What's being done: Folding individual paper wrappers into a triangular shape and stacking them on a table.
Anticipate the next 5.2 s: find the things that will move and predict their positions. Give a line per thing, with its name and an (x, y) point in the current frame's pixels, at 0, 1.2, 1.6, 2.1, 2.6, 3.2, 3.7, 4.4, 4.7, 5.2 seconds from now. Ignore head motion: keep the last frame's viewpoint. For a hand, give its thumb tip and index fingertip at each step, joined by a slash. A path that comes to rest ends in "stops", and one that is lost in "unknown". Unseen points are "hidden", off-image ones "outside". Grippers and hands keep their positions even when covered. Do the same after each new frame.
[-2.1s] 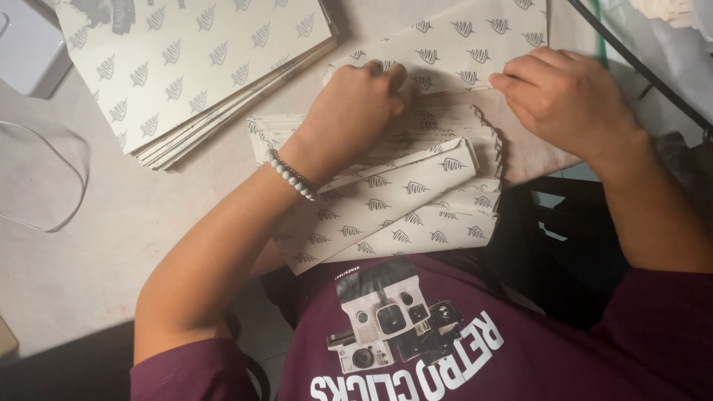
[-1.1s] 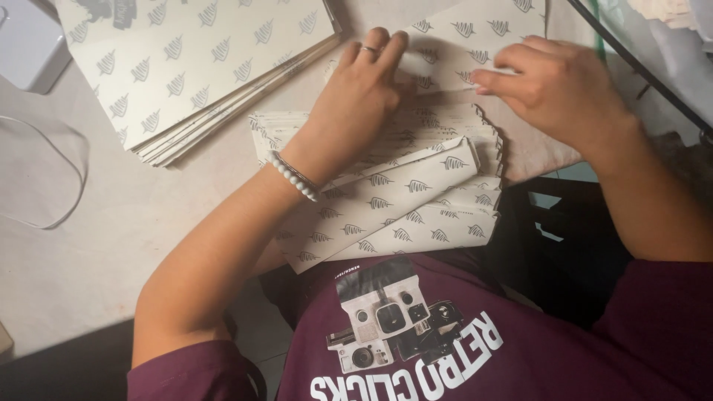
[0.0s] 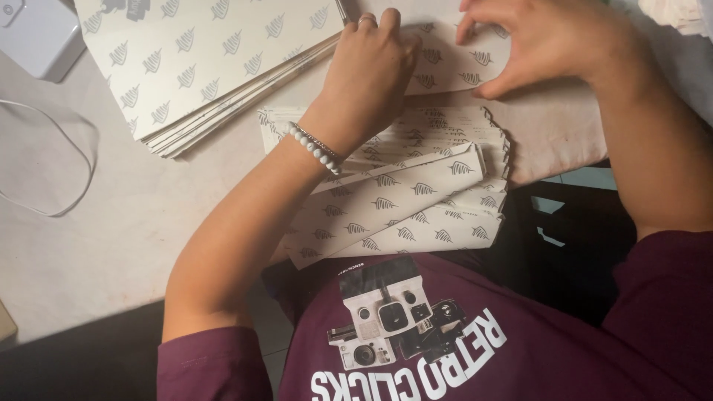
leaf-print paper wrapper: (388, 203) (388, 203) (388, 203) (388, 179) (467, 62) (420, 32) (443, 52) (414, 46) (413, 45) (423, 58)
left hand: (387, 71)/(399, 62) (392, 107)/(421, 92) (388, 102)/(422, 89) (406, 153)/(403, 164) (445, 69)/(419, 68) (409, 70)/(398, 78) (423, 85)/(408, 87) (410, 89)/(410, 84) (417, 99)/(414, 95) (402, 106)/(398, 103)
right hand: (479, 98)/(470, 49) (521, 77)/(500, 86) (533, 83)/(514, 90) (543, 88)/(538, 86) (410, 188)/(463, 117) (435, 119)/(476, 8) (440, 100)/(425, 68) (450, 126)/(430, 103) (454, 98)/(451, 79) (485, 90)/outside

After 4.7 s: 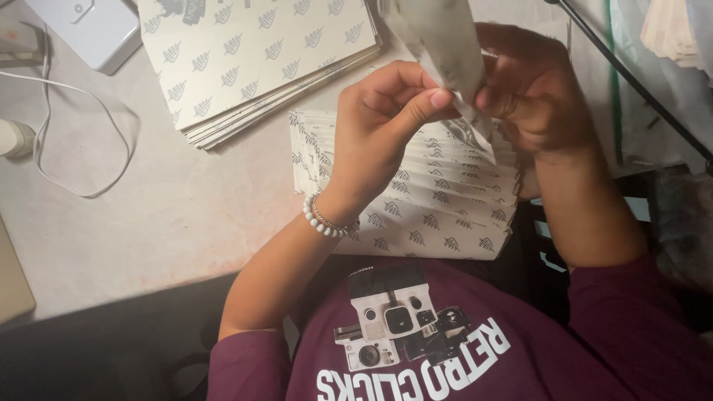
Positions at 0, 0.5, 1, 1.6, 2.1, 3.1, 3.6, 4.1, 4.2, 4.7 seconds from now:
leaf-print paper wrapper: (448, 50) (461, 57) (457, 49) (449, 24) (459, 53) (473, 77) (476, 73) (482, 75) (480, 72) (475, 74)
left hand: (448, 97)/(444, 95) (436, 100)/(432, 99) (430, 112)/(423, 112) (421, 50)/(414, 63) (406, 102)/(396, 76) (413, 79)/(416, 78) (406, 99)/(418, 105) (406, 116)/(429, 104) (406, 118)/(428, 106) (421, 108)/(434, 109)
right hand: (480, 99)/(476, 85) (512, 89)/outside (465, 101)/(473, 67) outside/(587, 44) (492, 62)/(477, 64) (480, 112)/(466, 46) (499, 99)/(468, 104) (531, 95)/(509, 105) (524, 98)/(508, 106) (495, 115)/(483, 108)

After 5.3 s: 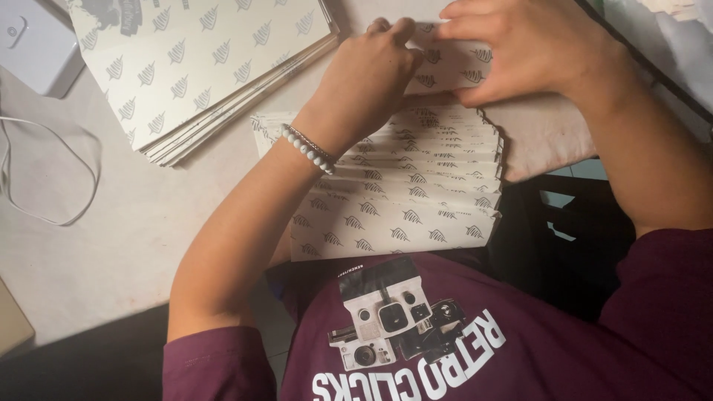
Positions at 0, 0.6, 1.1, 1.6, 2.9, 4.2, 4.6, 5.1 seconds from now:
leaf-print paper wrapper: (451, 58) (447, 60) (447, 49) (445, 48) (435, 60) (445, 51) (425, 62) (410, 94)
left hand: (422, 90)/(409, 60) (392, 72)/(393, 86) (382, 91)/(389, 104) (398, 93)/(419, 84) (392, 76)/(398, 84) (365, 106)/(382, 98) (351, 102)/(392, 76) (366, 220)/(358, 203)
right hand: (456, 94)/(437, 39) (456, 95)/(437, 45) (458, 82)/(429, 91) (463, 78)/(454, 94) (460, 102)/(456, 21) (516, 82)/(509, 90) (432, 216)/(446, 187) (419, 213)/(424, 212)

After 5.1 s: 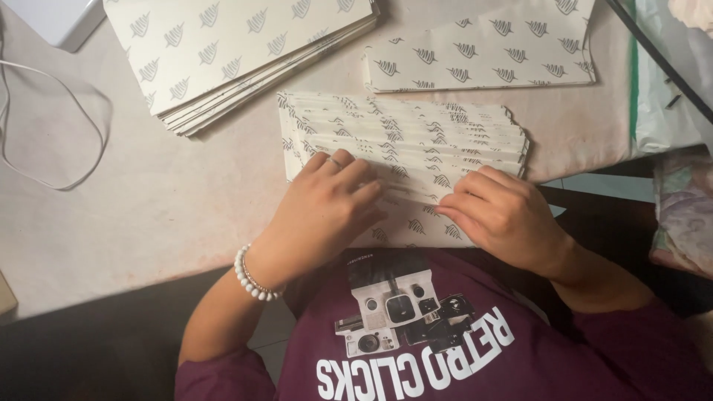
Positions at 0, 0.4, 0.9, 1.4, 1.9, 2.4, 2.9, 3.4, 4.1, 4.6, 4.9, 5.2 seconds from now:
leaf-print paper wrapper: (401, 219) (414, 230) (404, 179) (431, 84) (389, 79) (482, 47) (471, 55) (469, 61) (468, 44) (474, 38) (474, 41) (473, 46)
left hand: (387, 209)/(380, 191) (371, 240)/(369, 226) (368, 240)/(349, 175) (341, 179)/(342, 164) (378, 185)/(399, 163) (404, 71)/outside (418, 95)/(416, 44) (432, 108)/(407, 76) (393, 71)/(402, 86) (409, 72)/(414, 84) (418, 83)/(426, 54) (413, 70)/(407, 80)
right hand: (437, 207)/(444, 206) (472, 237)/(470, 220) (461, 166)/(450, 155) (522, 174)/(531, 148) (423, 162)/(426, 113) (556, 29)/outside (489, 85)/(476, 36) (489, 102)/(488, 50) (471, 75)/(471, 75) (461, 72)/(482, 87) (466, 69)/(477, 79) (460, 87)/(472, 92)

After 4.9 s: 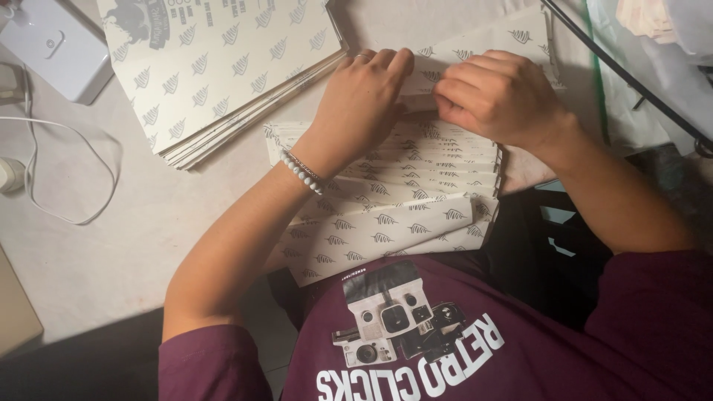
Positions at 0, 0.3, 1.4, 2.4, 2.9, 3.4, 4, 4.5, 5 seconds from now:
leaf-print paper wrapper: (446, 60) (447, 64) (454, 69) (450, 65) (455, 70) (459, 70) (458, 70) (457, 67) (452, 79)
left hand: (396, 103)/(399, 76) (390, 91)/(385, 101) (383, 112)/(380, 122) (372, 98)/(368, 112) (396, 121)/(392, 120) (392, 117)/(419, 104) (397, 110)/(436, 99) (371, 116)/(423, 83) (456, 200)/(432, 180)
right hand: (437, 87)/(448, 95) (436, 103)/(446, 108) (473, 103)/(466, 103) (475, 100)/(474, 97) (473, 98)/(467, 99) (472, 102)/(472, 105) (549, 92)/(517, 101) (533, 96)/(523, 104) (451, 202)/(454, 198)

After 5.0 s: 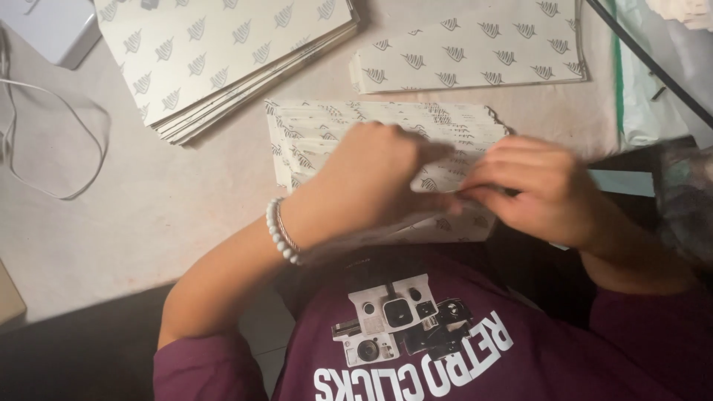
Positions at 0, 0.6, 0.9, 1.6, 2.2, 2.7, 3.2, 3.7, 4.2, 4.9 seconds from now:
leaf-print paper wrapper: (396, 217) (503, 43) (459, 50) (457, 56) (483, 52) (483, 52) (483, 52) (483, 52) hidden hidden
leaf-print paper wrapper: hidden (392, 217) (392, 217) (392, 217) (398, 214) (401, 217) (407, 229) (475, 172) (489, 66) (462, 58)
left hand: (469, 187)/(444, 164) (419, 58)/(351, 3) (385, 79)/(396, 40) (378, 73)/(379, 72) (364, 205)/(375, 189) (369, 227)/(374, 206) (359, 237)/(371, 223) (362, 225)/(361, 218) (402, 103)/(379, 61) (388, 83)/(389, 66)
right hand: (461, 189)/(465, 185) (489, 30)/(474, 12) (471, 97)/outside (470, 94)/(434, 17) (427, 207)/(430, 192) (424, 218)/(426, 215) (434, 233)/(437, 231) (537, 231)/(633, 124) (475, 61)/(439, 26) (462, 98)/(439, 41)

